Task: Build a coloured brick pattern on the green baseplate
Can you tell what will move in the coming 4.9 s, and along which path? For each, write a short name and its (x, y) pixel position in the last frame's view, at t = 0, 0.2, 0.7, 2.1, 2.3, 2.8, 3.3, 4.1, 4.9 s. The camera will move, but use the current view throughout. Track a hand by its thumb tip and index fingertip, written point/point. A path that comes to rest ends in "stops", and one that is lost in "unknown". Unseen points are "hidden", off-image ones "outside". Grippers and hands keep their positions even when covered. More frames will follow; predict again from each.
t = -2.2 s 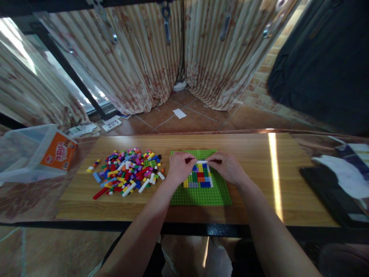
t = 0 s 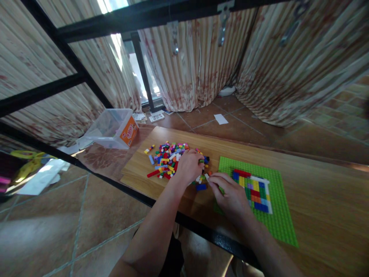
narrow white brick: (190, 181) (190, 181) (190, 181) (210, 165) (218, 168) (256, 169) (256, 173) stops
left hand: (202, 164)/(205, 161) (200, 165)/(207, 165) (177, 145)/(181, 142) (208, 165)/(212, 164) (216, 167)/(220, 165) (228, 173)/(231, 168) (235, 180)/(239, 173) (252, 189)/(252, 174) (253, 187)/(251, 169)
right hand: (211, 182)/(206, 182) (214, 181)/(209, 181) (198, 187)/(192, 183) (215, 170)/(212, 165) (222, 172)/(216, 168) (267, 172)/(260, 171) (265, 176)/(257, 175) (264, 176)/(256, 176) (280, 174)/(268, 173)

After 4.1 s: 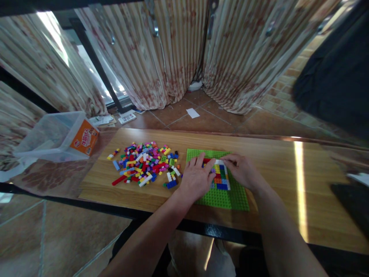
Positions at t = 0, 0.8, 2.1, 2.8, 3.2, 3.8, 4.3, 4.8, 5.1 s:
narrow red brick: hidden hidden (157, 168) (160, 160) (194, 164) (203, 163) (201, 165) (204, 166) (206, 164)
left hand: (214, 174)/(214, 161) (214, 173)/(212, 157) (155, 160)/(160, 159) (159, 162)/(161, 162) (192, 167)/(193, 167) (203, 165)/(205, 165) stops
right hand: (224, 161)/(218, 162) (235, 156)/(227, 157) (223, 163)/(221, 161) stops

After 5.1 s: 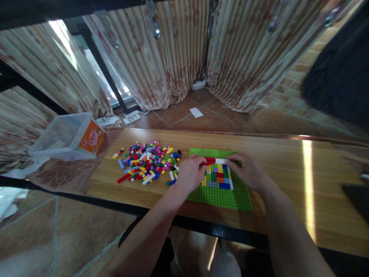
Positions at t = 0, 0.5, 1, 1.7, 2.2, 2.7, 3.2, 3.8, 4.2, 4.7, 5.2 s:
narrow red brick: (208, 163) (211, 164) (215, 166) stops
left hand: (205, 166)/(207, 166) (212, 170)/(211, 166) (221, 175)/(213, 166) (221, 175)/(213, 167) (220, 174)/(211, 166) (219, 176)/(211, 166) (174, 149)/(176, 150) (143, 144)/(146, 144) (107, 139)/(108, 138) (87, 143)/(89, 143) (91, 144)/(93, 143)
right hand: (227, 161)/(224, 162) (227, 160)/(224, 161) (226, 161)/(224, 161) (219, 160)/(218, 156) (215, 160)/(216, 157) (214, 161)/(214, 160) (230, 152)/(226, 151) (171, 183)/(169, 182) (158, 190)/(152, 187) (146, 182)/(143, 180) (140, 177)/(139, 175)

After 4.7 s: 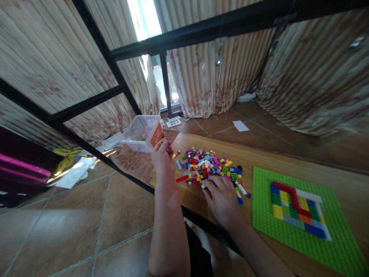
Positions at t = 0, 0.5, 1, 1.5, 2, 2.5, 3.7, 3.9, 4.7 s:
long red brick: (182, 178) (182, 178) (177, 177) (294, 186) (298, 197) (301, 202) (296, 198) (295, 196) (298, 201)
left hand: (170, 140)/(168, 140) (174, 141)/(171, 140) (172, 140)/(169, 139) (225, 148)/(224, 146) (294, 199)/(297, 194) (294, 207)/(300, 195) (297, 210)/(296, 191) (298, 210)/(296, 191) (265, 184)/(267, 172)
right hand: (206, 188)/(202, 184) (202, 182)/(199, 179) (178, 176)/(178, 178) (300, 190)/(289, 188) (311, 197)/(299, 194) (310, 197)/(297, 193) (305, 197)/(299, 193) (305, 197)/(298, 192) (331, 204)/(318, 192)

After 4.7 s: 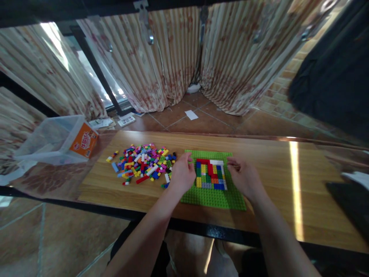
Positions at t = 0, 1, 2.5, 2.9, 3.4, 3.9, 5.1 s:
long white brick: (152, 170) (152, 170) (192, 162) (195, 164) (194, 165) (197, 168) (176, 161)
left hand: (190, 164)/(192, 154) (148, 167)/(150, 166) (195, 159)/(197, 163) (199, 161)/(200, 165) (198, 162)/(203, 163) (200, 164)/(203, 160) (177, 161)/(175, 160)
right hand: (229, 166)/(225, 160) (223, 166)/(225, 164) (194, 167)/(195, 165) (196, 166)/(197, 168) (201, 159)/(199, 164) (198, 162)/(199, 163) (184, 163)/(182, 158)

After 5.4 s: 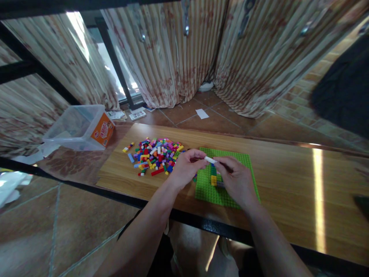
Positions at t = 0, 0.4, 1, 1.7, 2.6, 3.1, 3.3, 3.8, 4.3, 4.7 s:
long white brick: (210, 160) (242, 160) (232, 169) (230, 171) stops
small green brick: hidden hidden hidden hidden hidden hidden hidden hidden (200, 159) (220, 163)
left hand: (208, 162)/(206, 158) (206, 162)/(208, 159) (212, 165)/(215, 163) (213, 165)/(216, 165) (211, 166)/(214, 163) (184, 154)/(191, 149) (180, 155)/(188, 151) (180, 162)/(186, 158) (199, 162)/(202, 161) (218, 166)/(224, 164)
right hand: (217, 163)/(212, 161) (246, 164)/(244, 164) (235, 172)/(233, 171) (234, 171)/(229, 169) (233, 171)/(228, 171) (236, 168)/(232, 169) (238, 168)/(234, 168) (235, 168)/(231, 169) (239, 167)/(235, 167) (241, 167)/(235, 168)

